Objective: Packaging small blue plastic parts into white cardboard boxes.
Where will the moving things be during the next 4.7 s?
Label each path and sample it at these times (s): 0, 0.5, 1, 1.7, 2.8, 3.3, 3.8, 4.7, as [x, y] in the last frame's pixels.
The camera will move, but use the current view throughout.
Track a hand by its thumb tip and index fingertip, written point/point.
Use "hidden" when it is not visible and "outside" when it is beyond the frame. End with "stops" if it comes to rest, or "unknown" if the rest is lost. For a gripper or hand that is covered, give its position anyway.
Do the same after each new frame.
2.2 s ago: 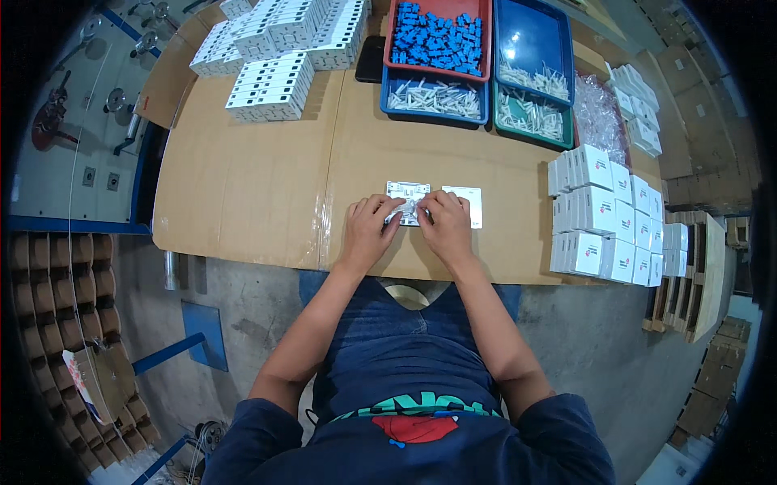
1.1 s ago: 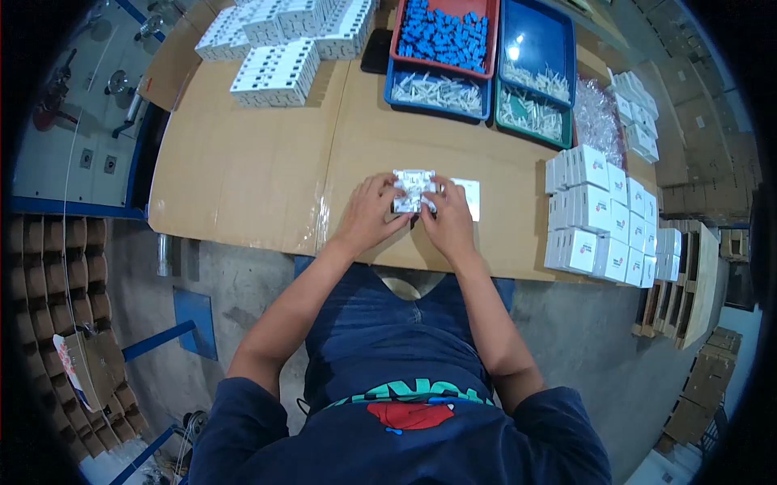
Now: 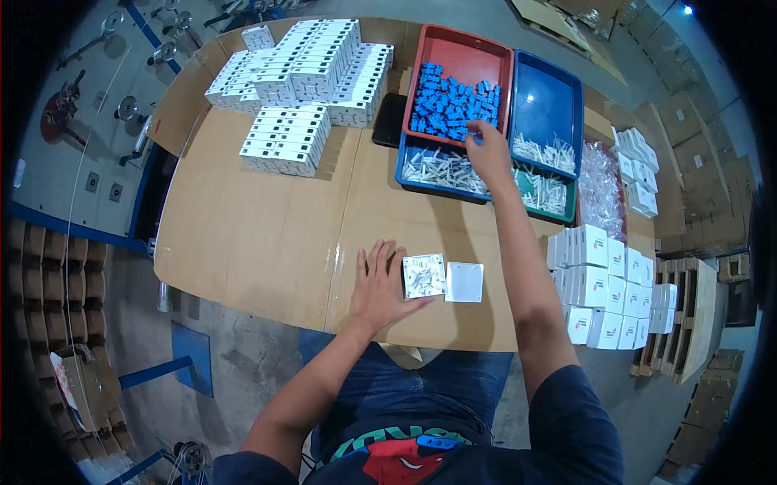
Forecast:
small blue plastic connector: hidden hidden hidden [486, 247] [421, 268] [414, 264] stops
right hand: [467, 134]/[469, 126] [452, 109]/[466, 104] [471, 116]/[474, 106] [493, 268]/[488, 232] [425, 280]/[424, 261] [420, 276]/[417, 258] [420, 277]/[418, 256] [416, 286]/[419, 264]

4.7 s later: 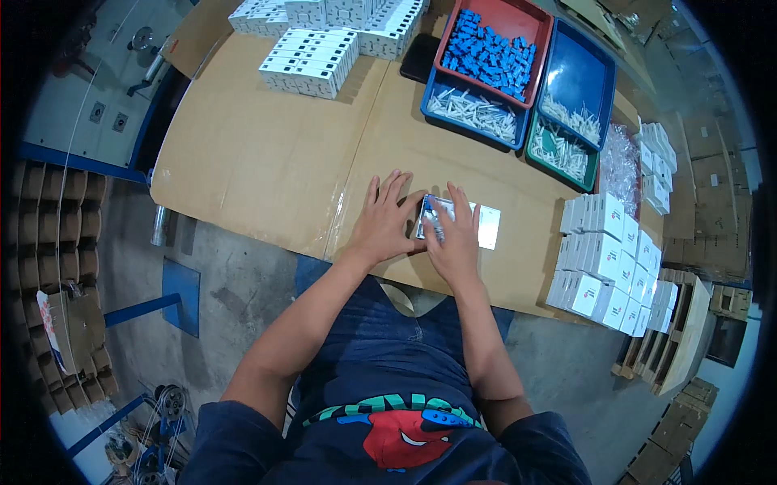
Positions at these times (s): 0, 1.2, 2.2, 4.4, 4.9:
white plastic box base: [436, 218] [417, 205] [438, 234] [436, 248] [437, 252]
white box lid with logo: [482, 226] [474, 224] [505, 242] [513, 251] [470, 263]
small blue plastic connector: [427, 204] [398, 195] [419, 214] [425, 225] [435, 231]
left hand: [425, 238]/[424, 190] [418, 225]/[393, 187] [406, 216]/[444, 207] [407, 222]/[452, 221] [415, 226]/[459, 231]
right hand: [428, 222]/[433, 200] [472, 234]/[496, 224] [540, 239]/[517, 204] [546, 238]/[510, 210] [447, 288]/[476, 229]

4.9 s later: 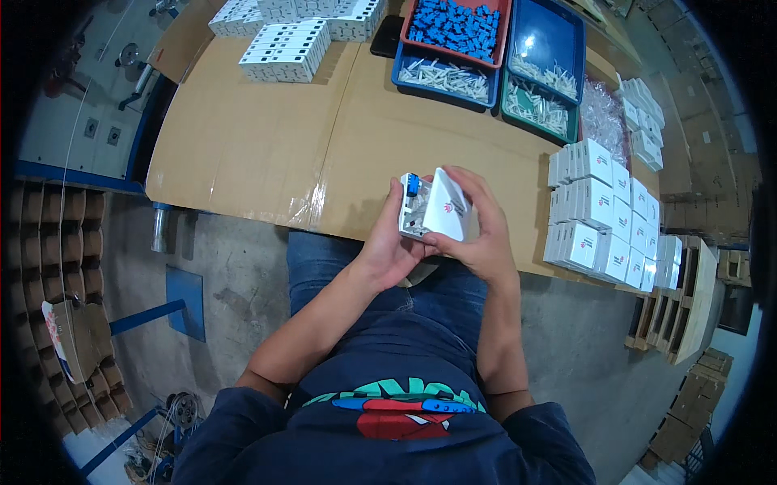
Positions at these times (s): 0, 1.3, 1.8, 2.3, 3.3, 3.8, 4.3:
white plastic box base: [419, 209] [417, 210] [418, 208] [413, 206] [414, 195] [425, 204] [406, 193]
white box lid with logo: [448, 206] [432, 214] [431, 213] [430, 213] [403, 200] [406, 205] [389, 200]
left hand: [391, 179]/[438, 183] [407, 183]/[445, 189] [398, 182]/[443, 188] [432, 225]/[442, 199] [405, 204]/[412, 190] [401, 204]/[418, 193] [395, 208]/[404, 180]
right hand: [429, 236]/[450, 172] [415, 250]/[425, 185] [413, 255]/[424, 186] [412, 255]/[423, 188] [413, 237]/[423, 226] [406, 248]/[426, 230] [407, 235]/[432, 230]

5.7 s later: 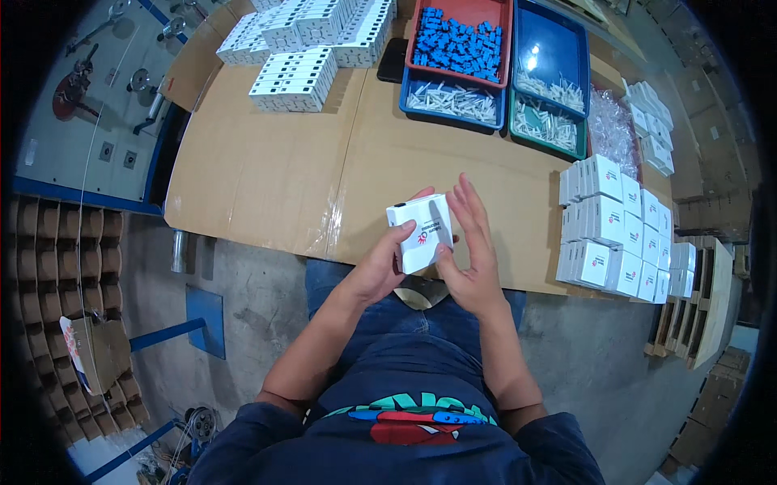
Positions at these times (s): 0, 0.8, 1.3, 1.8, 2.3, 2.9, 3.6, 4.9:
white plastic box base: [419, 226] [416, 242] [417, 242] [422, 242] [428, 242] [425, 240] [427, 242] [417, 235]
white box lid with logo: [422, 234] [433, 244] [434, 244] [435, 244] [431, 237] [431, 234] [431, 238] [414, 231]
left hand: [413, 218]/[431, 195] [398, 210]/[445, 220] [405, 211]/[446, 221] [404, 208]/[448, 216] [394, 202]/[449, 213] [396, 200]/[450, 212] [402, 204]/[451, 215] [395, 203]/[438, 202]
right hand: [442, 246]/[445, 196] [412, 286]/[429, 211] [413, 286]/[429, 210] [412, 287]/[428, 212] [430, 271]/[443, 210] [432, 267]/[436, 226] [432, 272]/[434, 229] [432, 262]/[453, 209]

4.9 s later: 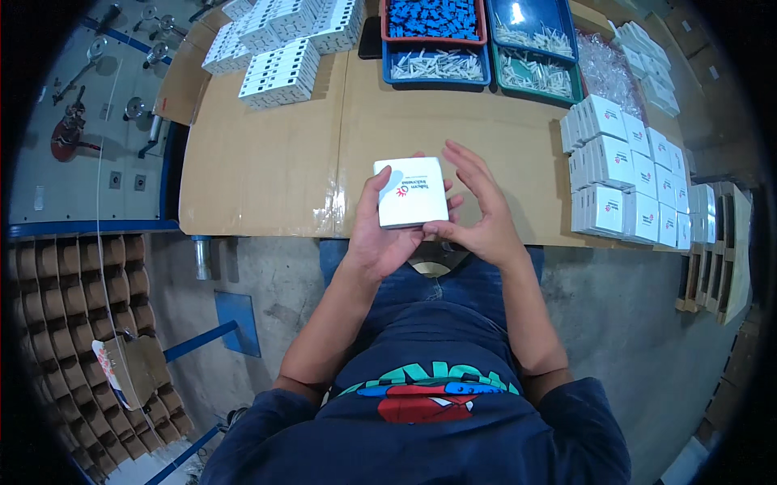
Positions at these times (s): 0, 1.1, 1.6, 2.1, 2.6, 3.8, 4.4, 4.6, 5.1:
white plastic box base: [413, 195] [418, 196] [436, 208] [436, 211] [437, 214] [441, 189] [415, 192] [426, 189] [425, 189]
white box lid with logo: [409, 192] [405, 197] [419, 205] [419, 208] [423, 209] [440, 209] [430, 196] [439, 194] [438, 196]
left hand: [384, 166]/[429, 160] [413, 181]/[411, 154] [430, 193]/[422, 165] [431, 194]/[423, 168] [439, 200]/[424, 165] [433, 232]/[428, 193] [437, 211]/[423, 168] [423, 195]/[425, 167] [406, 187]/[435, 181]
right hand: [429, 219]/[443, 163] [412, 241]/[429, 214] [420, 246]/[431, 167] [422, 241]/[435, 171] [424, 239]/[438, 172] [444, 228]/[443, 195] [429, 227]/[443, 152] stops

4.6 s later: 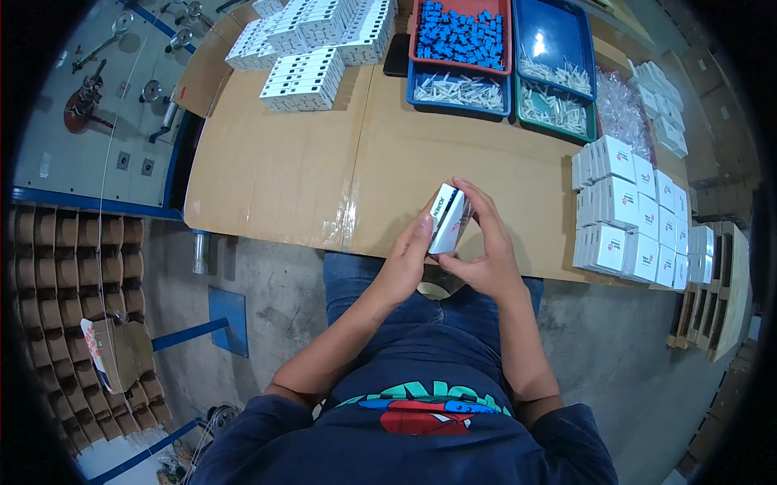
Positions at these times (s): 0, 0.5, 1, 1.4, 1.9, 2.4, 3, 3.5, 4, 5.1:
white plastic box base: [439, 215] [438, 215] [437, 217] [436, 220] [449, 220] [462, 220] [454, 216] [436, 208] [435, 234] [422, 228]
white box lid with logo: [453, 222] [452, 224] [450, 223] [449, 225] [442, 219] [443, 215] [431, 211] [430, 230] [432, 247] [427, 238]
small blue plastic connector: hidden hidden hidden hidden hidden hidden hidden [410, 202] [410, 234] hidden
left hand: [437, 222]/[440, 193] [421, 212]/[448, 208] [417, 214]/[449, 214] [448, 237]/[441, 203] [433, 230]/[443, 218] [419, 217]/[446, 207] [413, 219]/[443, 208] [426, 244]/[424, 214] [429, 261]/[426, 233] [436, 233]/[437, 207]
right hand: [443, 255]/[459, 184] [440, 257]/[459, 184] [441, 258]/[456, 188] [442, 252]/[455, 185] [433, 259]/[478, 178] [423, 248]/[479, 179] [434, 242]/[470, 192] [440, 254]/[445, 226] [436, 270]/[442, 247] [432, 269]/[446, 190]

